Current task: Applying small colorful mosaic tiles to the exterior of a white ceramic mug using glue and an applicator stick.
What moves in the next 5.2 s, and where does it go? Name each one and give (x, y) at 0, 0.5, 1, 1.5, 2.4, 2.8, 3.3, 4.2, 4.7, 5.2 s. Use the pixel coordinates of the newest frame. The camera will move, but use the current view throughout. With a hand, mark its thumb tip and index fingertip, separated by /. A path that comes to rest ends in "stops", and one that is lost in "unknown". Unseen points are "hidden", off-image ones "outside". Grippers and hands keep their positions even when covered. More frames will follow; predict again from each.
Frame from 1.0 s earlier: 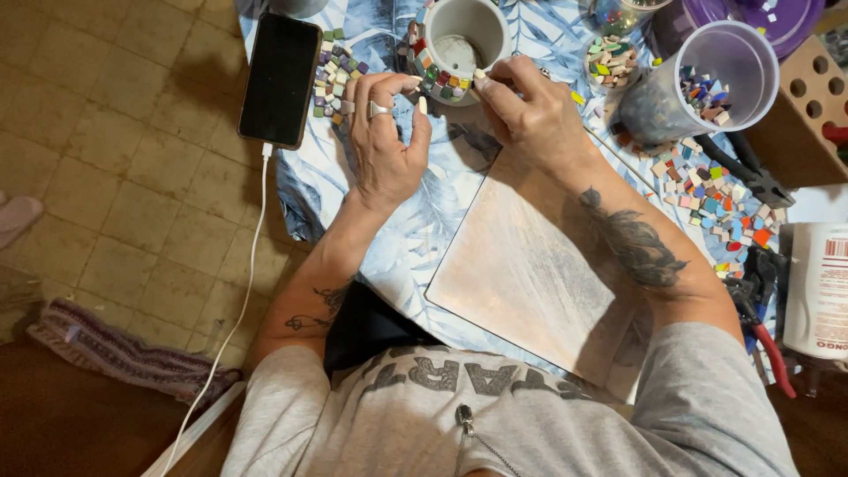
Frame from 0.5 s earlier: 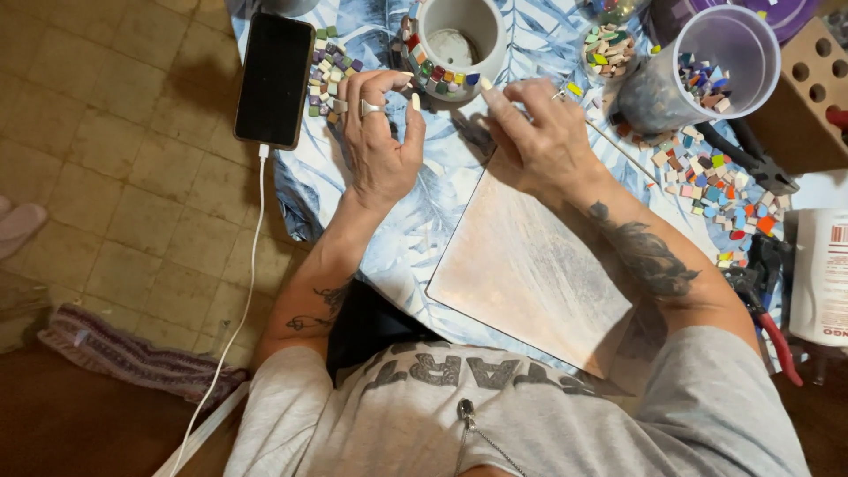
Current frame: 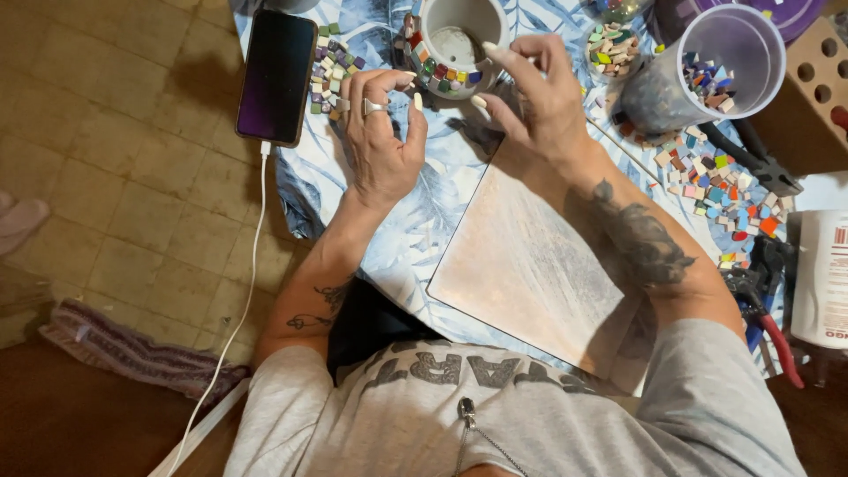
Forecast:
white ceramic mug with mosaic tiles: (457, 42) (457, 42) (457, 42) (457, 42) (457, 42) (457, 42) (457, 42) (453, 51) (524, 206) (498, 242)
left hand: (410, 102)/(407, 80) (403, 104)/(398, 84) (400, 105)/(398, 86) (402, 107)/(398, 86) (403, 108)/(399, 87) (406, 109)/(404, 89) (433, 118)/(429, 88) (404, 147)/(385, 121) (490, 258)/(508, 213) (484, 321)/(486, 239)
right hand: (483, 94)/(493, 50) (465, 79)/(465, 61) (467, 77)/(463, 59) (463, 80)/(463, 61) (468, 103)/(458, 91) (469, 103)/(454, 88) (462, 115)/(457, 89) (487, 107)/(491, 64) (560, 292)/(570, 238) (735, 272)/(753, 253)

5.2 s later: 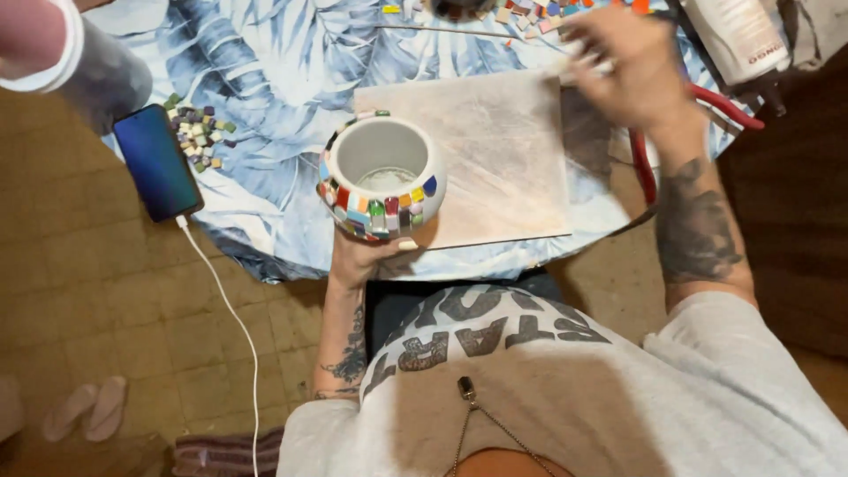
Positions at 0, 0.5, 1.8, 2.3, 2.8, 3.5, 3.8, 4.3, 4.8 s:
white ceramic mug with mosaic tiles: (382, 175) (386, 179) (379, 195) (391, 196) (393, 198) (392, 199) (393, 200) (392, 200) (378, 206)
thin wooden applicator stick: (450, 30) (437, 30) (482, 202) (516, 279) (509, 281) (509, 286) (508, 288) (526, 271) (477, 233)
left hand: (406, 244)/(371, 179) (421, 234)/(390, 178) (410, 248)/(389, 199) (416, 254)/(394, 202) (415, 258)/(391, 203) (418, 260)/(398, 211) (418, 261)/(399, 212) (416, 259)/(398, 209) (409, 261)/(392, 206)
right hand: (573, 64)/(567, 37) (502, 48)/(500, 34) (483, 198)/(484, 191) (433, 244)/(440, 242) (433, 246)/(438, 244) (426, 247)/(434, 245) (428, 250)/(433, 245) (440, 247)/(443, 244) (405, 242)/(407, 203)

